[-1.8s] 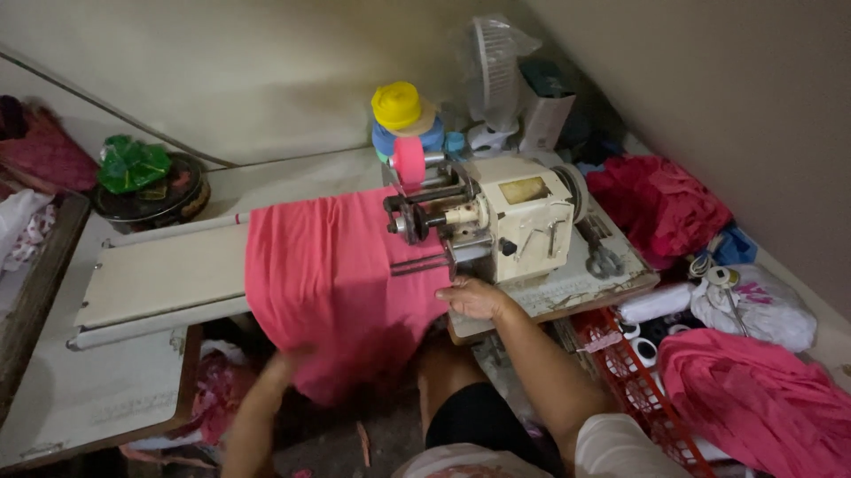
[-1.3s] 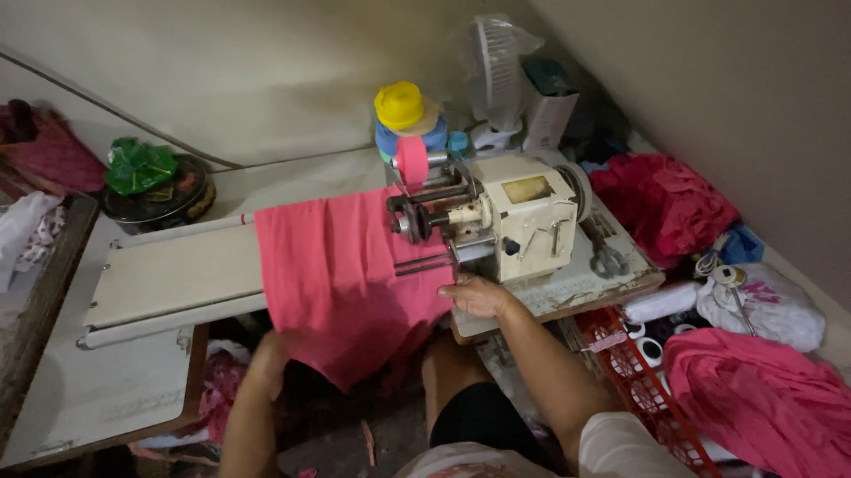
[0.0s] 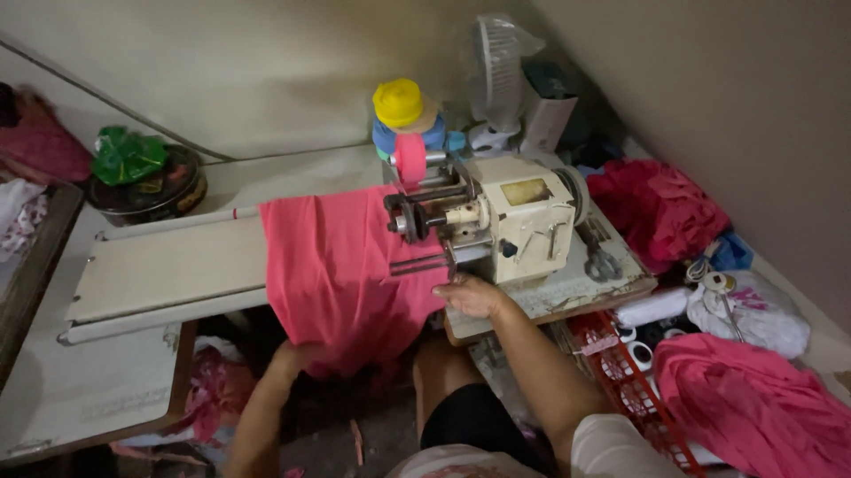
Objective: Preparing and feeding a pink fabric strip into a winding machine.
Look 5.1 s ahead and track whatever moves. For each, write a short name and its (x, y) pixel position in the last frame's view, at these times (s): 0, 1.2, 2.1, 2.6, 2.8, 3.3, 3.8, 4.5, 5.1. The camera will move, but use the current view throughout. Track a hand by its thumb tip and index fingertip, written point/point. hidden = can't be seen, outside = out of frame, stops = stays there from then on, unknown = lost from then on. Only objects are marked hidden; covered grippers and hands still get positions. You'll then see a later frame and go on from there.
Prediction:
left hand: (324, 345)/(319, 343) (310, 342)/(310, 341) (310, 328)/(305, 325) (303, 343)/(307, 328) (321, 341)/(318, 334) (311, 338)/(317, 339) (334, 359)/(333, 367) (322, 337)/(326, 330) (324, 337)/(325, 331)

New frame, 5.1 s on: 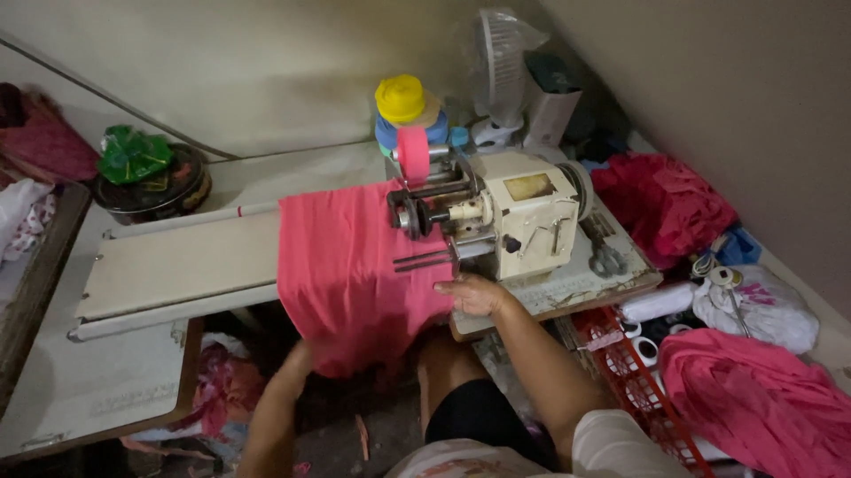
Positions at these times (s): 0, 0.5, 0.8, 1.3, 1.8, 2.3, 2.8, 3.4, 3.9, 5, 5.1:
left hand: (331, 335)/(333, 329) (335, 345)/(323, 335) (322, 338)/(325, 328) (344, 345)/(333, 336) (324, 320)/(332, 315) (344, 355)/(344, 372) (310, 333)/(319, 335) (332, 346)/(316, 337) (308, 329)/(306, 314) (314, 340)/(315, 329) (325, 341)/(324, 330)

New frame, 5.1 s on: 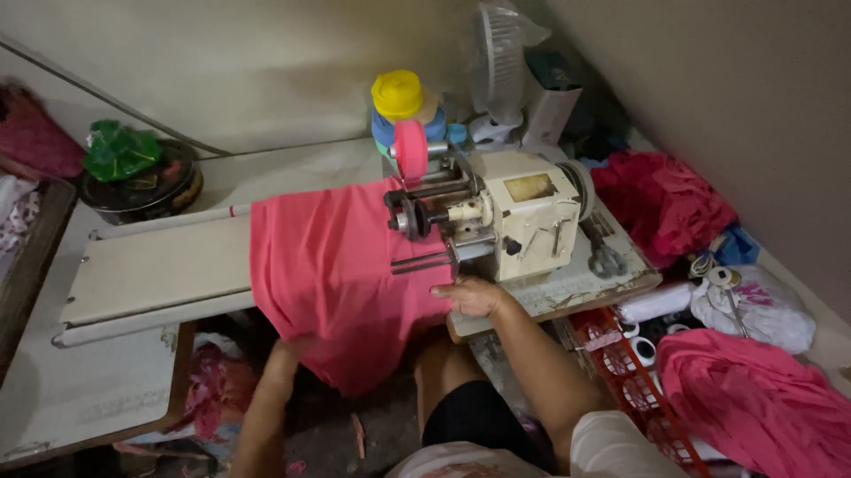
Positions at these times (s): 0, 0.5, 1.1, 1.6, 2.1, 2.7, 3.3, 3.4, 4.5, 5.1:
left hand: (321, 336)/(319, 324) (316, 341)/(320, 346) (340, 354)/(338, 342) (342, 352)/(345, 361) (331, 343)/(335, 331) (318, 328)/(323, 323) (339, 358)/(337, 357) (339, 347)/(345, 358) (329, 342)/(325, 347) (325, 326)/(326, 326)
right hand: (433, 291)/(421, 292) (432, 289)/(420, 296) (433, 289)/(420, 296) (432, 288)/(423, 296) (433, 288)/(422, 295) (437, 287)/(430, 290) (438, 294)/(425, 291) (436, 295)/(421, 289) (434, 294)/(421, 295) (433, 312)/(416, 295)

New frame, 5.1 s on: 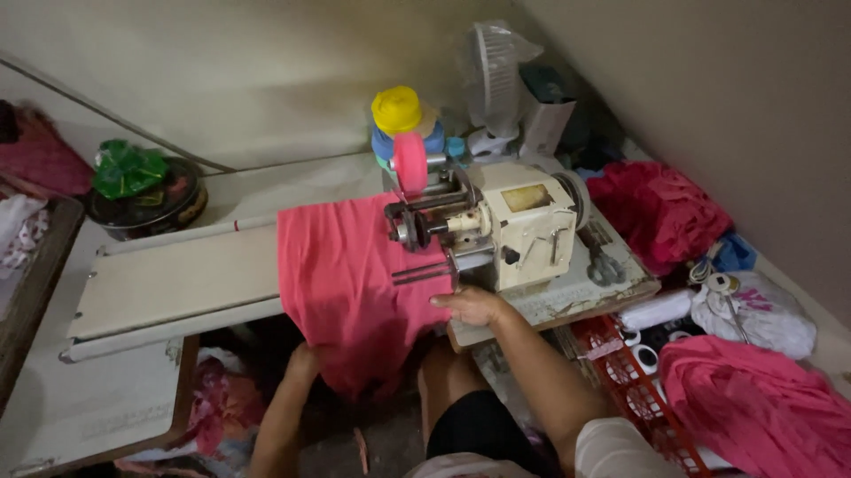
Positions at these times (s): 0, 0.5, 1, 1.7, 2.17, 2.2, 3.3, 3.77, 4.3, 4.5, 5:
left hand: (327, 337)/(328, 338) (311, 328)/(309, 321) (318, 340)/(311, 341) (326, 350)/(325, 342) (318, 349)/(321, 342) (314, 346)/(319, 334) (324, 355)/(324, 355) (343, 370)/(347, 374) (343, 342)/(338, 339) (351, 366)/(349, 357) (346, 325)/(341, 317)
right hand: (434, 320)/(416, 303) (430, 302)/(418, 293) (430, 301)/(416, 293) (431, 301)/(417, 289) (433, 300)/(417, 298) (433, 300)/(417, 298) (430, 297)/(419, 305) (430, 296)/(422, 309) (434, 301)/(419, 288) stops

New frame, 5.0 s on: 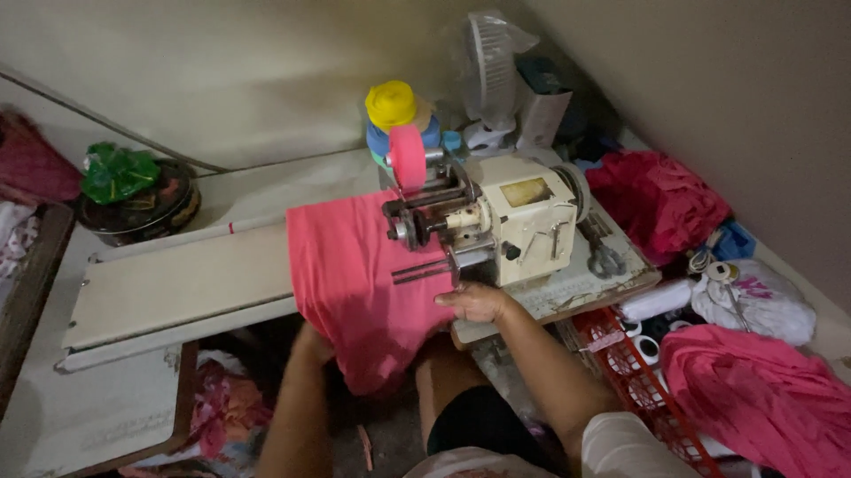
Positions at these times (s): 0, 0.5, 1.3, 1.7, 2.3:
pink tubular fabric: (364, 287) (351, 291) (348, 293) (342, 291) (338, 292)
left hand: (348, 323)/(343, 315) (317, 384)/(322, 372) (313, 373)/(316, 366) (310, 367)/(318, 358) (320, 372)/(309, 355)

